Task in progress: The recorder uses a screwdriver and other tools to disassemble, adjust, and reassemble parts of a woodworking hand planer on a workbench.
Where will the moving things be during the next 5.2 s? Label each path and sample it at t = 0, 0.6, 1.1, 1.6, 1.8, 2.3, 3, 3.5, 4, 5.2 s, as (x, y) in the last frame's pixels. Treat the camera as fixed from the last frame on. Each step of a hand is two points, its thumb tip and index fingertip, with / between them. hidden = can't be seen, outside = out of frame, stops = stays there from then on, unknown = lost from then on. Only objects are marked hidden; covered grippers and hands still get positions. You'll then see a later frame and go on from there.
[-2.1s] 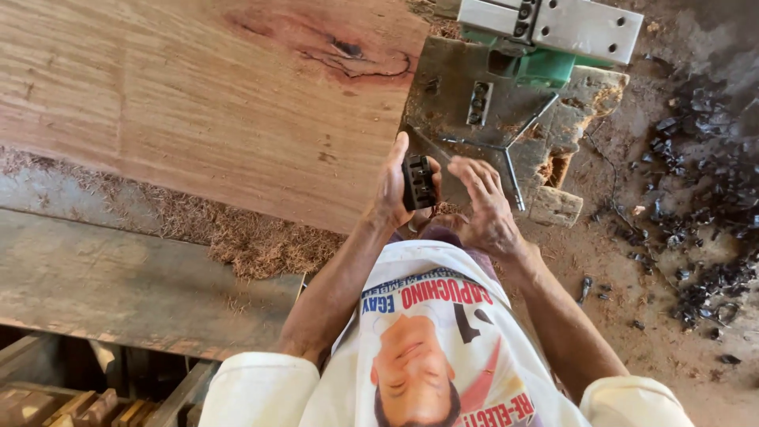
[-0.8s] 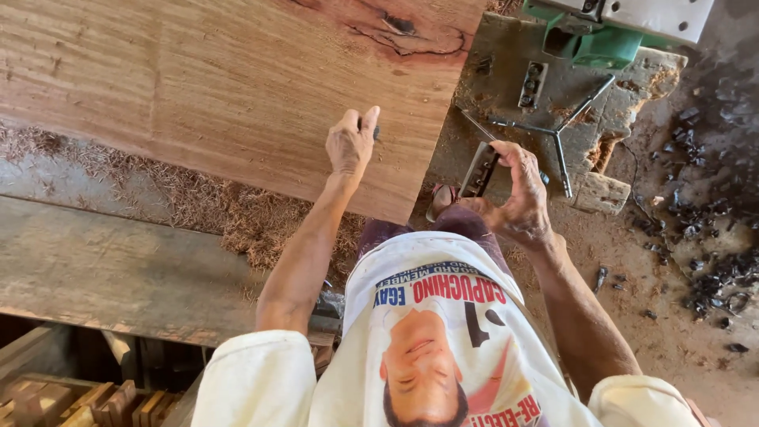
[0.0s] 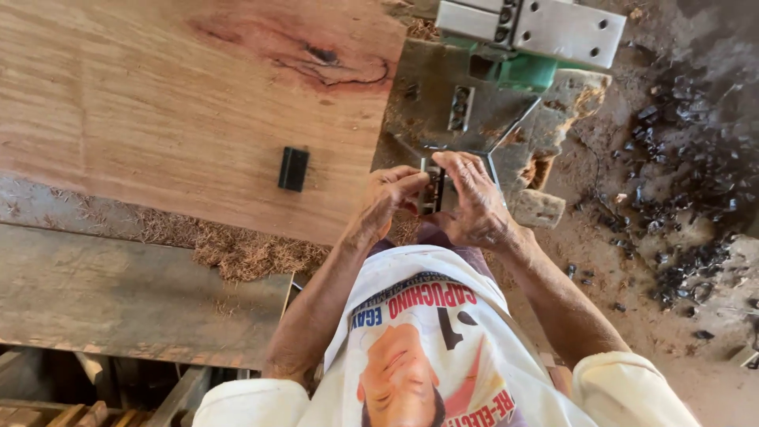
planer blade with adjusting plate: (432, 187) (423, 166) (408, 164) (413, 165) (412, 164) (416, 158) (487, 94) (514, 83) (521, 78) (530, 19)
green electric planer with metal sole: (528, 34) (528, 34) (529, 19) (521, 25) (518, 29) (521, 32) (546, 19) stops
left hand: (422, 175)/(430, 185) (414, 161)/(417, 163) (395, 158)/(397, 159) (402, 159)/(403, 161) (402, 158)/(403, 160) (406, 153)/(407, 157) (481, 84)/(483, 93) (510, 78)/(509, 89) (519, 79)/(519, 89) (498, 60)/(484, 64)
right hand: (433, 216)/(439, 155) outside outside outside outside outside (504, 128)/(507, 52) (515, 120)/(526, 46) (513, 114)/(527, 39) (514, 59)/outside

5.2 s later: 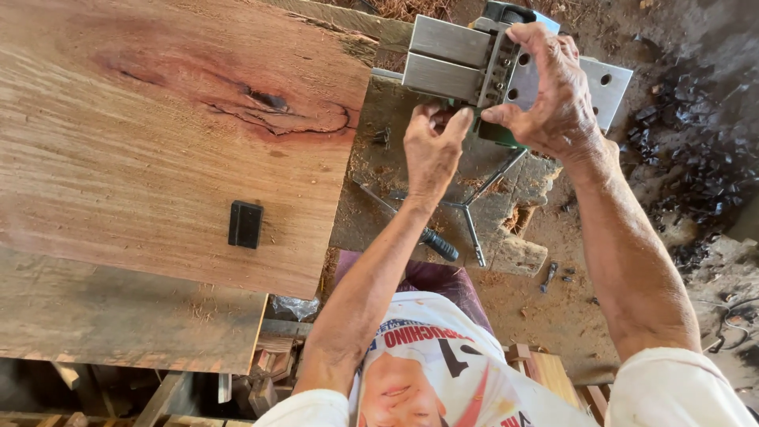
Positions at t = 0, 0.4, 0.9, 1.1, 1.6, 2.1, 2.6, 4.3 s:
left hand: (461, 111)/(446, 108) (447, 127)/(441, 118) (474, 106)/(503, 11) (473, 102)/(507, 8) (462, 112)/(488, 16) (464, 112)/(476, 32) (466, 108)/(487, 37) (467, 83)/(502, 38)
right hand: (479, 114)/(518, 44) (475, 121)/(508, 38) (469, 115)/(506, 40) (475, 114)/(506, 40) (484, 92)/(519, 35) (476, 88)/(521, 28) (480, 85)/(524, 26) (549, 92)/(567, 74)

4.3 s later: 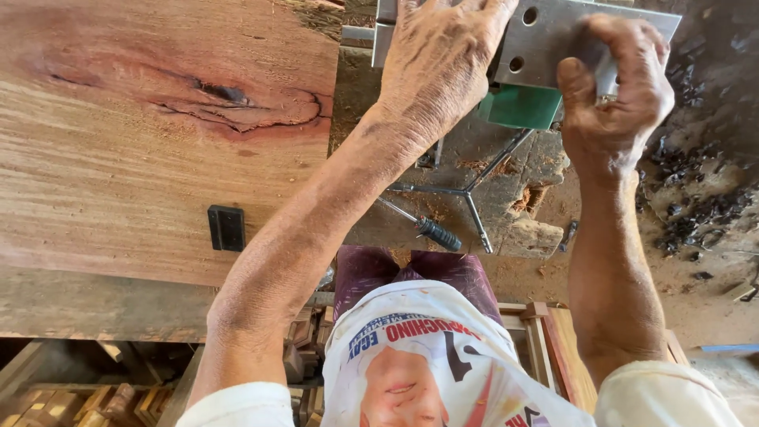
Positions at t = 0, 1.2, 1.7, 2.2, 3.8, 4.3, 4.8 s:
planer blade with adjusting plate: hidden (495, 5) (491, 16) (495, 23) (500, 24) (500, 27) (502, 31)
left hand: (466, 45)/outside (487, 44)/outside (472, 46)/outside (454, 29)/outside (476, 47)/outside (483, 48)/outside (489, 52)/outside

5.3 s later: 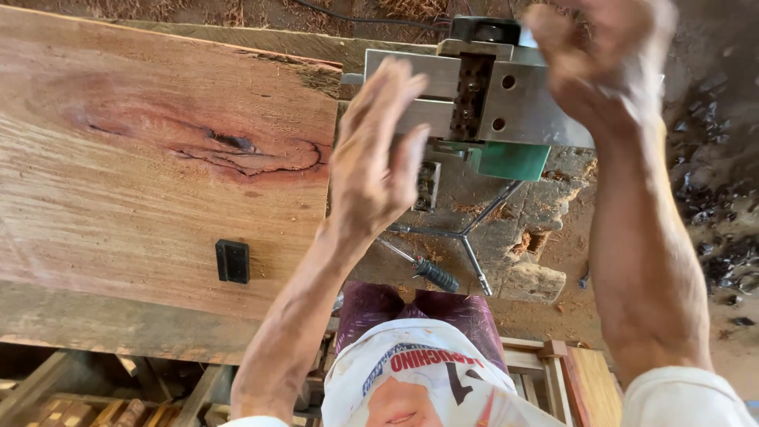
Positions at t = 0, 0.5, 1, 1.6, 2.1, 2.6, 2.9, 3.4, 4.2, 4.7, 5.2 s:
three-hole metal clamp plate: (426, 186) (426, 186) (426, 199) (443, 246) (477, 204) (471, 109) (466, 110) (471, 119) stops
small dark bolt: hidden hidden hidden hidden hidden hidden hidden hidden hidden (384, 184) (423, 215)
left hand: (422, 124)/(410, 77) (370, 211)/(365, 205) (375, 220)/(370, 213) (436, 248)/(440, 232) (459, 218)/(460, 208) (412, 214)/(417, 215) (401, 220)/(405, 220) (424, 232)/(421, 225) (364, 243)/(365, 242) (344, 202)/(343, 190) (414, 218)/(419, 219)
right hand: (555, 14)/outside (464, 229)/(466, 227) (408, 213)/(430, 194) (442, 263)/(440, 245) (469, 240)/(491, 183) (468, 161)/(481, 65) (459, 160)/(474, 76) (468, 164)/(490, 78) (387, 182)/(375, 175) (388, 185)/(383, 175) (426, 224)/(428, 213)

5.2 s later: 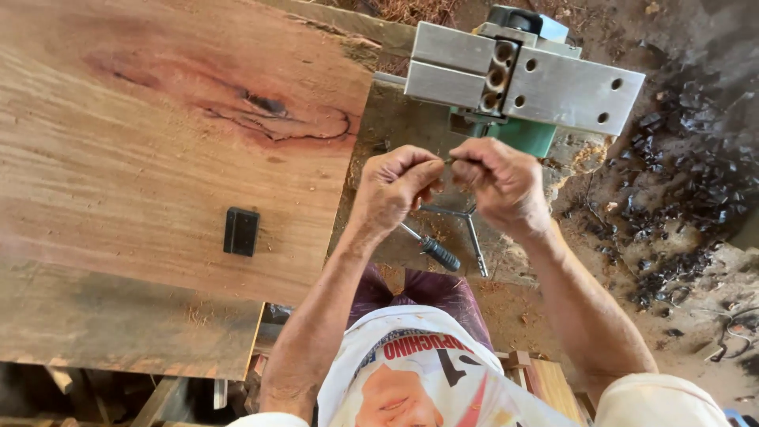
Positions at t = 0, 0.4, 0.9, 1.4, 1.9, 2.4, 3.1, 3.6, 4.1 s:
small dark bolt: (448, 161) (527, 80) (510, 42) (508, 41) (508, 38) (511, 32) (508, 39) stops
left hand: (437, 166)/(441, 168) (487, 124)/(484, 109) (485, 111)/(505, 76) (481, 110)/(500, 81) (484, 112)/(495, 94) outside (492, 11)/(487, 14) (509, 18)/(493, 15) unknown
right hand: (454, 166)/(455, 157) (535, 82)/(526, 92) (521, 38)/(519, 34) (506, 40)/(515, 31) (513, 40)/(515, 30) (528, 39)/(521, 33) (520, 49)/(515, 32) (513, 55)/(521, 37) (519, 40)/(526, 40)

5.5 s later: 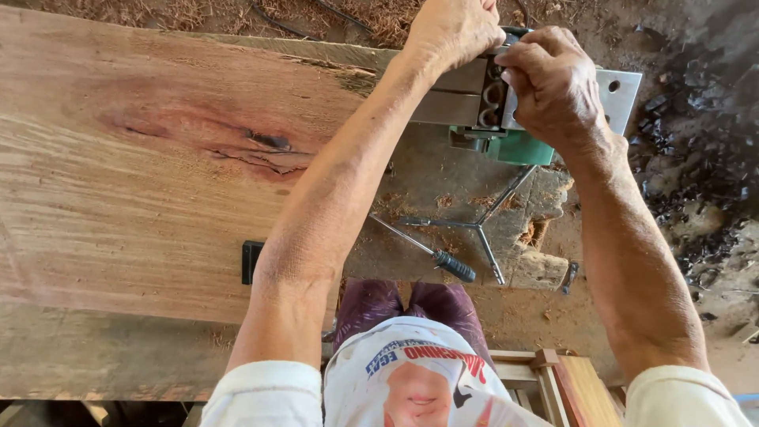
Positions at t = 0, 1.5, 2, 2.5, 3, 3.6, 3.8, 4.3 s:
small dark bolt: (500, 70) (488, 76) (491, 74) (488, 79) (494, 79) (491, 78) (494, 77) hidden
left hand: (487, 36)/(487, 39) (470, 168)/(486, 123) (469, 166)/(486, 120) stops
right hand: (516, 71)/(509, 63) (484, 85)/(497, 71) (495, 75)/(506, 75) (503, 77)/(496, 78) (497, 84)/(508, 70) (492, 85)/(509, 77) (489, 84)/(514, 81) (496, 76)/(511, 77)

